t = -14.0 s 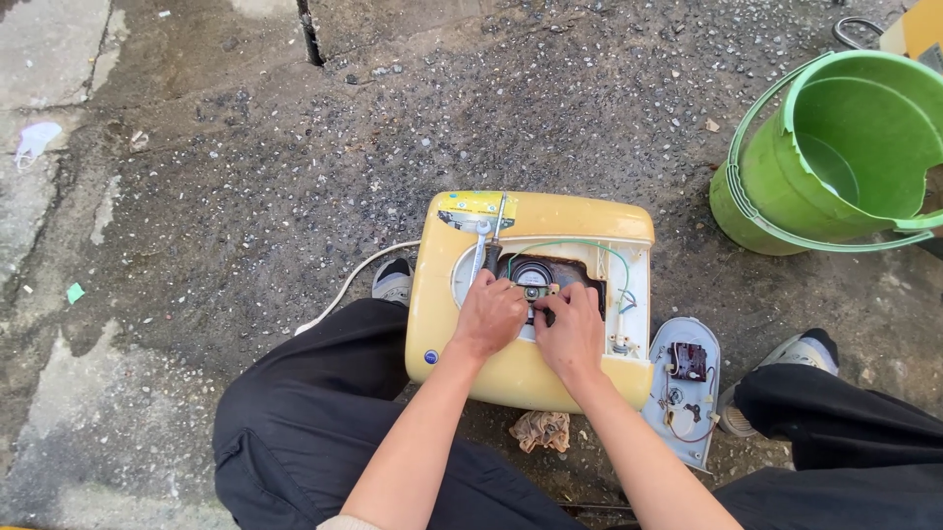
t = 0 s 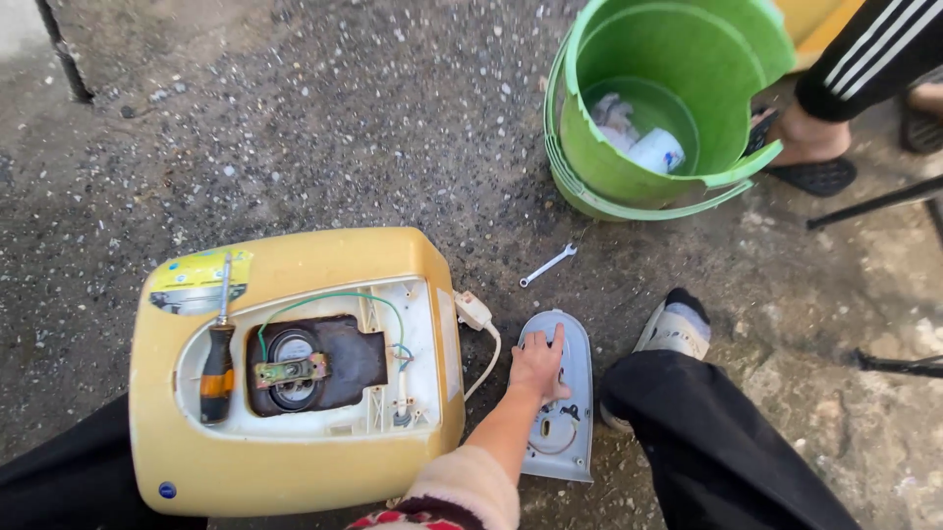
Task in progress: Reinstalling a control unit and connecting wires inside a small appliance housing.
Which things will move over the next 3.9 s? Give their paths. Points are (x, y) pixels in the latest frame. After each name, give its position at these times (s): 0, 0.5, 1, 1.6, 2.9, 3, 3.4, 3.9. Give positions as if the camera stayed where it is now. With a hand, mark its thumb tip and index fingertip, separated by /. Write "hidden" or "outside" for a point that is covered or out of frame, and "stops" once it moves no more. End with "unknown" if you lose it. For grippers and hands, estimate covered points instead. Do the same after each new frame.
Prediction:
dark brown control unit with wires: hidden hidden outside (361, 506) (362, 364) (363, 363) (365, 364) (354, 373)
left hand: (562, 385)/(555, 325) (656, 452)/(666, 412) outside outside/(233, 525) (331, 394)/(337, 334) (331, 393)/(338, 333) (332, 393)/(339, 335) (332, 407)/(327, 339)

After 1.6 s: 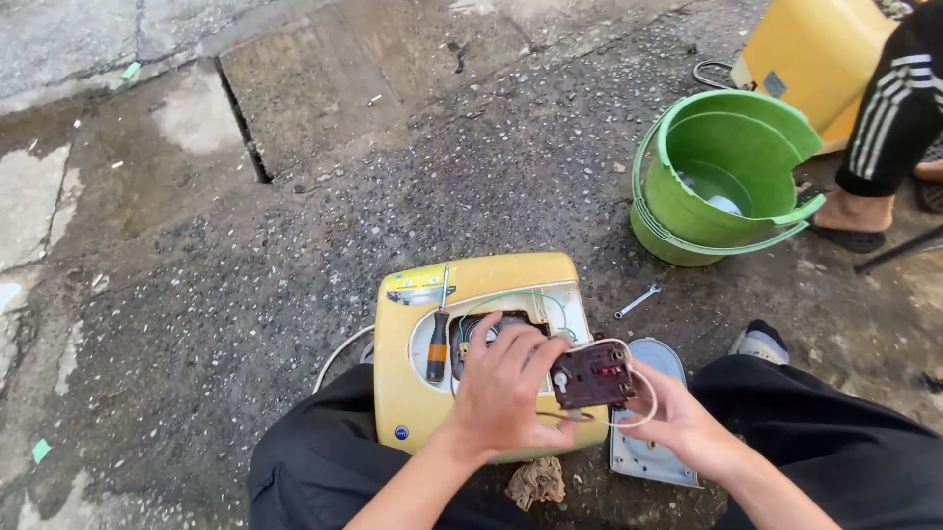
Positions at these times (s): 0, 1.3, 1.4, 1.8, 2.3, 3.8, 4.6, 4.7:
dark brown control unit with wires: (592, 375) (517, 345) stops
left hand: (572, 415)/(565, 344) (495, 366)/(496, 324) (494, 366)/(496, 324) (494, 367)/(497, 325) (501, 371)/(502, 319) (494, 366)/(507, 324) stops
right hand: (627, 429)/(603, 355) (587, 348)/(594, 353) (586, 349)/(592, 354) (583, 351)/(589, 355) (568, 348)/(563, 354) (550, 353)/(552, 338) (558, 343)/(557, 346) (557, 342)/(557, 345)

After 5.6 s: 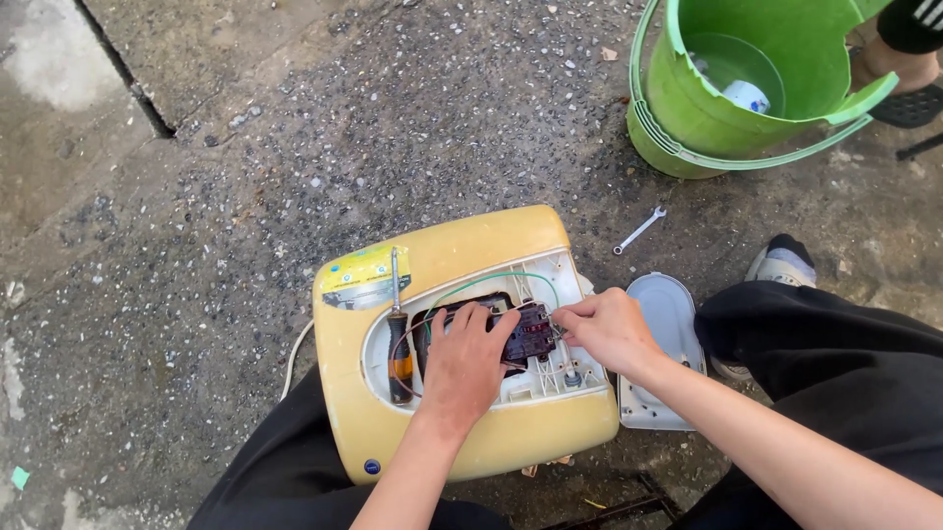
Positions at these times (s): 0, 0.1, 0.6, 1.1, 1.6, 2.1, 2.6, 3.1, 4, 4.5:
dark brown control unit with wires: (529, 333) (529, 332) (525, 330) (527, 334) (516, 347) (511, 341) (510, 331) (532, 331) stops
left hand: (501, 364)/(514, 316) (500, 363)/(513, 315) (497, 360)/(510, 309) (505, 366)/(512, 316) (493, 383)/(495, 326) (497, 371)/(495, 317) (491, 367)/(493, 312) (502, 358)/(511, 309) (497, 340)/(504, 317) (496, 345)/(504, 313)
right hand: (564, 320)/(561, 316) (566, 324)/(560, 317) (570, 332)/(560, 313) (571, 338)/(555, 328) (679, 369)/(678, 369) (630, 400)/(629, 398) (619, 380)/(623, 379) (567, 344)/(565, 335) (555, 351)/(557, 344) (553, 347)/(556, 348)

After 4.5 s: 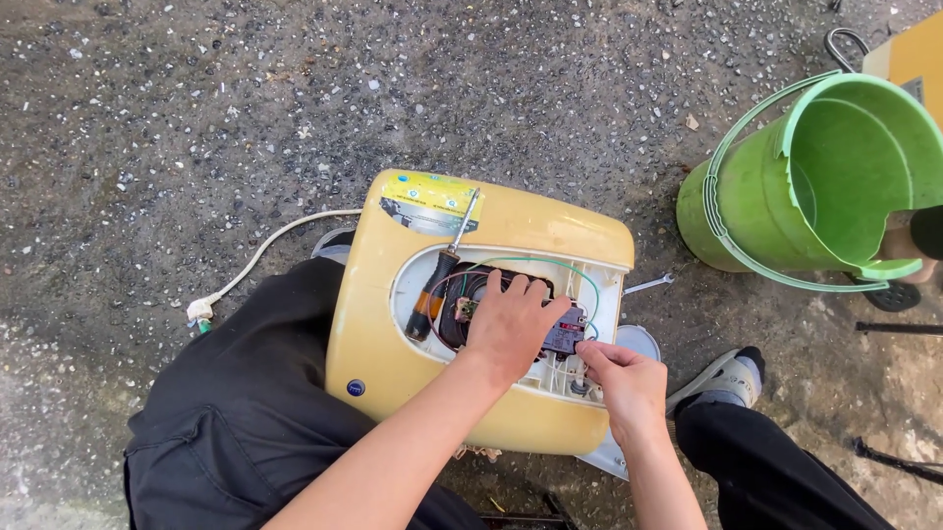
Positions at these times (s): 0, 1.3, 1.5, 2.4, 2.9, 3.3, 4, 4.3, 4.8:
black and orange screwdriver: (439, 277) (450, 261) (449, 263) (570, 267) (637, 317) (636, 327) (613, 333) (617, 357) hidden
short blue wire: (591, 333) (594, 337) (593, 336) (599, 332) (588, 330) (587, 335) (580, 333) (575, 328) (572, 325)
left hand: (528, 326)/(552, 301) (436, 300)/(409, 251) (438, 310)/(420, 280) (553, 286)/(536, 243) (648, 325)/(606, 305) (643, 339)/(609, 315) (606, 329)/(595, 292) (605, 333)/(604, 312) (621, 336)/(615, 299)
right hand: (585, 350)/(582, 352) (604, 352)/(594, 325) (599, 352)/(594, 326) (593, 345)/(599, 324) (584, 343)/(589, 322) (581, 345)/(589, 322) (584, 342)/(585, 321) (579, 341)/(581, 317) (576, 335)/(575, 318)

